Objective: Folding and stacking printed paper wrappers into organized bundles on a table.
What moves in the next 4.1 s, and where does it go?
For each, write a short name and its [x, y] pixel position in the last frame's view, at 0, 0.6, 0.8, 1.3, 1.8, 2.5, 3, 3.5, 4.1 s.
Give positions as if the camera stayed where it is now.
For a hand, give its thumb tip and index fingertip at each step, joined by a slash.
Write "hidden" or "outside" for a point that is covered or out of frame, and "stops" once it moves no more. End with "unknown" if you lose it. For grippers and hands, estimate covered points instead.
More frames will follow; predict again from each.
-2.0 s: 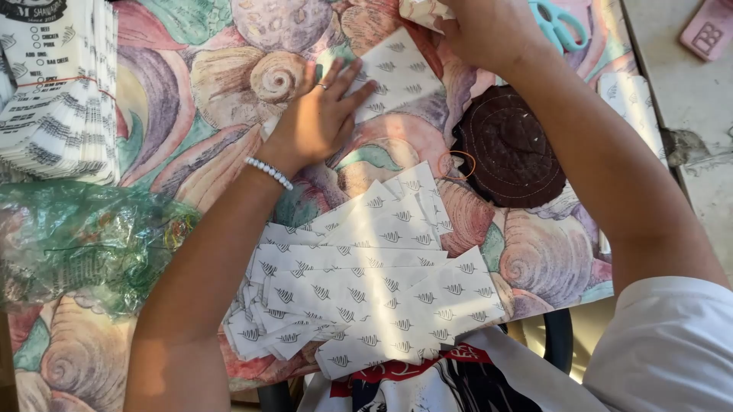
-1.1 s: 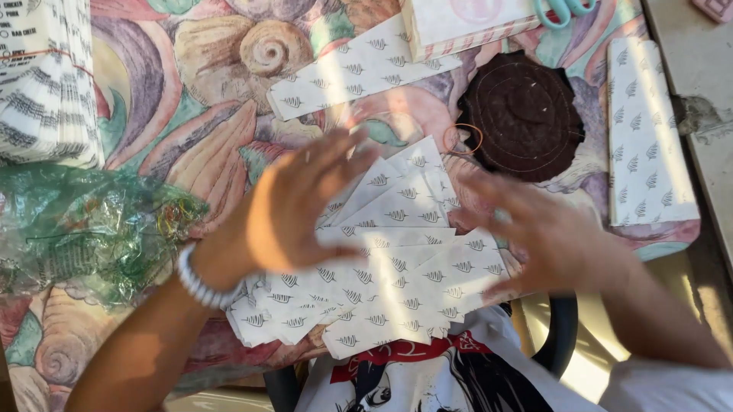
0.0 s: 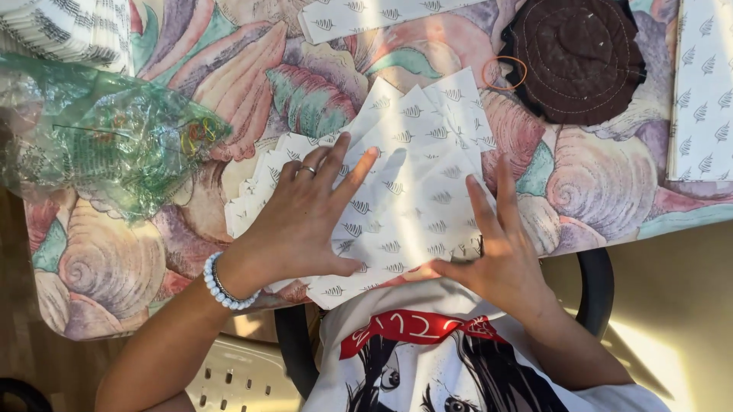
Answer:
stack of white fern-print paper wrappers: [384, 192] [389, 188] [388, 183] [386, 177] [380, 181] [389, 190] [381, 188] [386, 189] outside
left hand: [366, 281]/[373, 153] [401, 287]/[386, 154] [387, 256]/[377, 157] [389, 252]/[385, 179] [398, 315]/[386, 186] [364, 245]/[350, 137] [349, 236]/[340, 143] [344, 235]/[348, 152] [437, 63]/outside
right hand: [430, 266]/[471, 179] [404, 274]/[423, 184] [421, 262]/[437, 168] [431, 247]/[445, 153] [444, 252]/[402, 137] [379, 214]/[378, 140] [362, 195]/[370, 136] [372, 193]/[367, 150] [415, 40]/outside

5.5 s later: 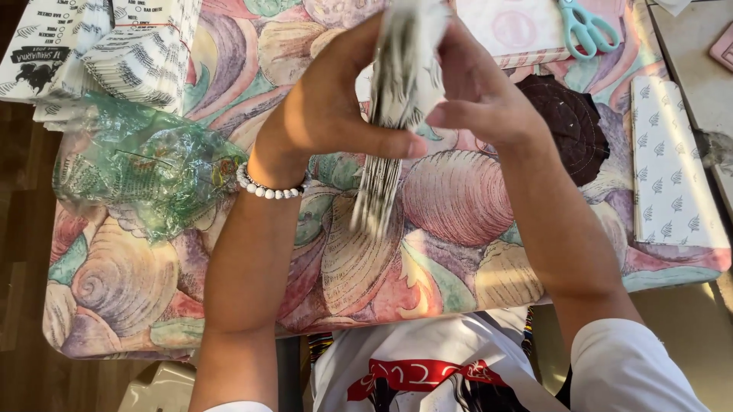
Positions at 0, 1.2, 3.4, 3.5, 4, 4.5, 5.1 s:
stack of white fern-print paper wrappers: [395, 109] [397, 122] [402, 95] [425, 97] stops
left hand: [427, 147]/[440, 33] [441, 88]/[416, 53] unknown
right hand: [433, 120]/[402, 27] [366, 158]/[396, 29] [417, 105]/[411, 95] [441, 99]/[435, 78] [444, 141]/[436, 126] [439, 150]/[436, 98] [445, 141]/[427, 92]

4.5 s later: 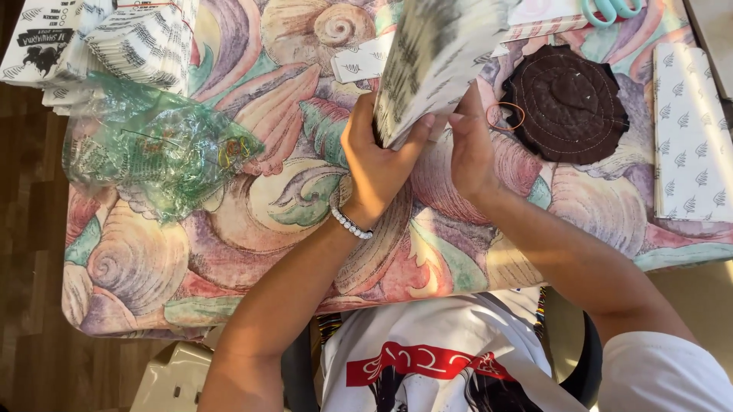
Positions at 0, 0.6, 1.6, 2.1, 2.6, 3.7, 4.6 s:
stack of white fern-print paper wrappers: [433, 63] [429, 66] [423, 67] [421, 68] [432, 70] [426, 75] [412, 171]
left hand: [431, 120]/[397, 97] [422, 114]/[401, 95] [430, 110]/[391, 80] [413, 122]/[358, 55] [418, 122]/[365, 57] [441, 113]/[402, 81] [363, 224]/[360, 146]
right hand: [446, 128]/[443, 73] [453, 117]/[433, 65] [444, 106]/[425, 85] [439, 115]/[439, 63] [452, 117]/[454, 59] [445, 114]/[432, 78] [456, 212]/[410, 122]

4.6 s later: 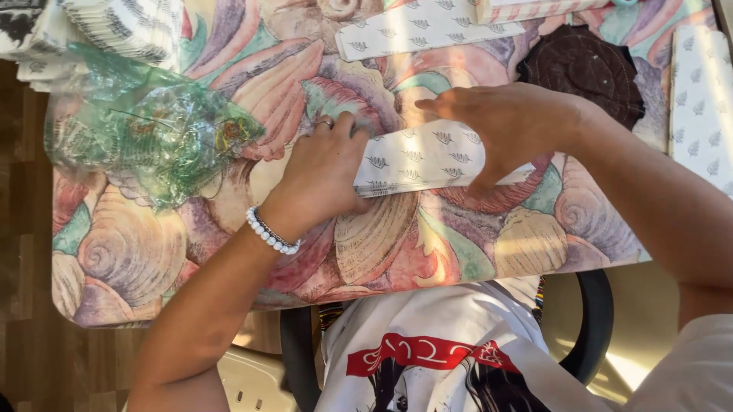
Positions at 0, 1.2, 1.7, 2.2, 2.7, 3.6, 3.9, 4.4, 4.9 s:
left hand: [370, 212]/[367, 129] [357, 205]/[351, 149] [353, 203]/[349, 151] [354, 204]/[349, 154] [357, 203]/[350, 156] [355, 200]/[350, 151] [352, 198]/[352, 146] [376, 215]/[386, 181] [379, 218]/[396, 184]
right hand: [468, 200]/[421, 104] [495, 189]/[454, 97] [491, 190]/[448, 99] [531, 192]/[518, 65] [480, 192]/[438, 105] [424, 196]/[416, 161] [421, 189]/[414, 182] [428, 186]/[426, 184] [467, 187]/[445, 180]

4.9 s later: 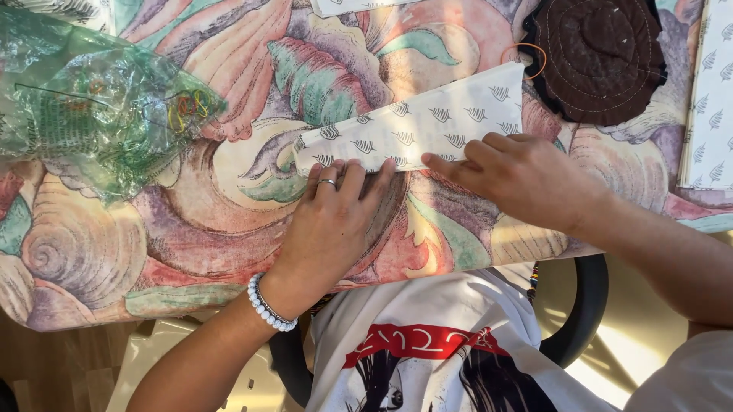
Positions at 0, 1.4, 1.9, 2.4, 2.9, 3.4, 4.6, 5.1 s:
stack of white fern-print paper wrappers: [418, 129] [421, 128] [423, 130] [435, 132] [413, 129] [415, 132] [402, 137] [402, 136]
left hand: [365, 207]/[384, 167] [365, 207]/[403, 163] [369, 204]/[406, 162] [368, 188]/[367, 151] [335, 186]/[321, 115] [338, 188]/[327, 140] [341, 189]/[329, 141] [378, 174]/[369, 114]
right hand: [465, 170]/[440, 162] [506, 169]/[462, 158] [521, 171]/[501, 151] [495, 180]/[467, 61] [498, 172]/[450, 51] [494, 172]/[444, 56] [377, 184]/[372, 120] [376, 178]/[392, 133]

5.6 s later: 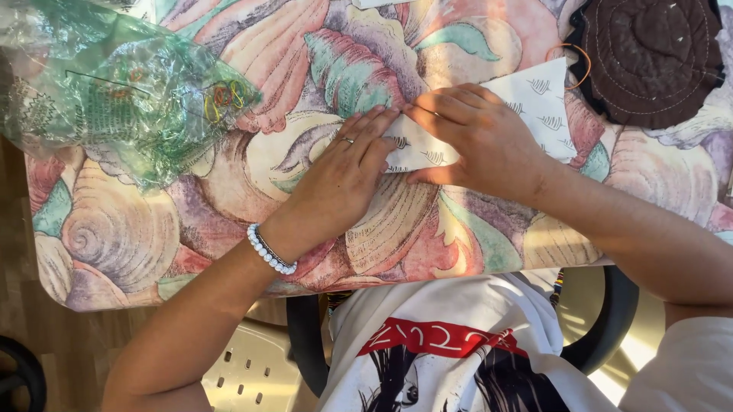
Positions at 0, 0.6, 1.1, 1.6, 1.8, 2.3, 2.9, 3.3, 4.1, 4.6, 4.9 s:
stack of white fern-print paper wrappers: [444, 132] [446, 133] [463, 126] [481, 117] [480, 118] [459, 118] [453, 122] [454, 124] [444, 129] [450, 121] [453, 119]
left hand: [379, 159]/[394, 142] [378, 169]/[407, 135] [375, 171]/[419, 134] [375, 169]/[419, 130] [384, 175]/[418, 131] [360, 169]/[428, 137] [366, 174]/[432, 154] [367, 178]/[438, 158] [392, 199]/[413, 157] [403, 201]/[418, 165] [401, 200]/[419, 164]
right hand: [407, 179]/[409, 115] [414, 184]/[412, 114] [512, 134]/[485, 90] [555, 101]/[527, 76] [546, 127]/[531, 46] [484, 165]/[473, 88] [474, 161]/[453, 113] [481, 160]/[447, 125] [477, 166]/[449, 129] [496, 181]/[480, 162] [523, 175]/[504, 158]

